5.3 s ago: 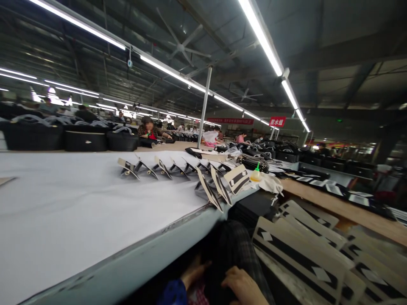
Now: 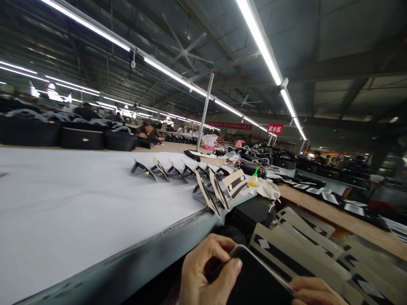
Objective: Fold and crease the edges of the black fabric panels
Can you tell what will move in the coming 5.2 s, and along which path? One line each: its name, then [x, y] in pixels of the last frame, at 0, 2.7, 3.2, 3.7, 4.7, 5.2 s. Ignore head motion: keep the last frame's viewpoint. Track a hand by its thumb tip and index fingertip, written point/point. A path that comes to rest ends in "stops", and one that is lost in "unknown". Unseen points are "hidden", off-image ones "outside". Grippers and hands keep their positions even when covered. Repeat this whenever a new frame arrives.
black fabric panel with pale edge: [256, 284] [259, 300] [253, 303] [255, 294] [259, 289] [253, 273]

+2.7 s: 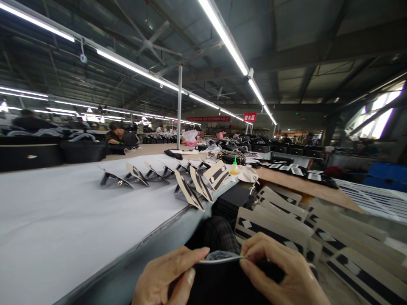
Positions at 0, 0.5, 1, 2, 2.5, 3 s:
black fabric panel with pale edge: [229, 282] [223, 287] [228, 277] [232, 270] [230, 256] [224, 258]
right hand: [245, 254]/[252, 273] [242, 273]/[253, 287] [238, 258]/[246, 273] [233, 256]/[238, 270] [227, 242]/[227, 246] [250, 272]/[234, 243]

